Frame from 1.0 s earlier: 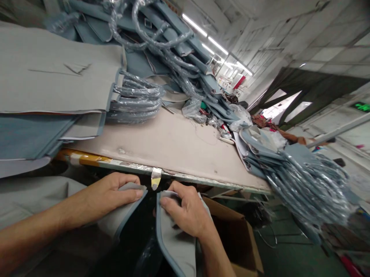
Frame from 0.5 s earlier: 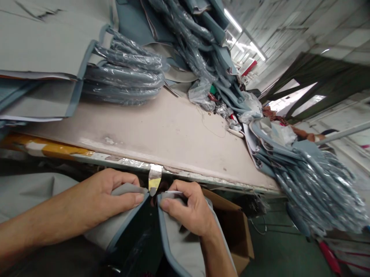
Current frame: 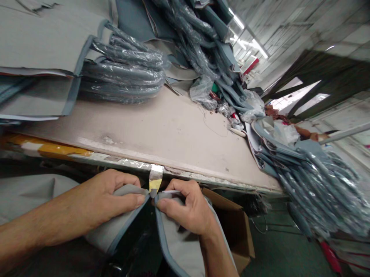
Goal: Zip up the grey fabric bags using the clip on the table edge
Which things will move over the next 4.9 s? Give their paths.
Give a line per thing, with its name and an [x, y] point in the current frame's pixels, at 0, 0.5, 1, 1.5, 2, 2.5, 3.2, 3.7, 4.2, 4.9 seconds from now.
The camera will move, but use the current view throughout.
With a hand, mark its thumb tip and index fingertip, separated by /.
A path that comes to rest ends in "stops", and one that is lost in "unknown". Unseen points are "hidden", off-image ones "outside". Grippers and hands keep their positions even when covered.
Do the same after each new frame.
grey fabric bag with blue trim: [148, 235] [149, 232] [149, 231] [151, 227] [151, 220] [149, 223] [150, 224] [150, 224] [149, 223] [151, 217]
left hand: [146, 197]/[133, 209] [147, 195]/[136, 207] [148, 193]/[137, 204] [152, 190]/[138, 204] [155, 186]/[143, 199] [153, 191]/[140, 203] [148, 194]/[141, 204] [146, 195]/[141, 204] [148, 193]/[139, 203] [150, 187]/[137, 200]
right hand: [159, 204]/[166, 208] [157, 201]/[163, 204] [156, 199]/[164, 203] [156, 197]/[165, 203] [157, 192]/[164, 198] [156, 198]/[162, 201] [157, 201]/[160, 203] [158, 203]/[162, 204] [157, 200]/[161, 202] [157, 195]/[165, 200]

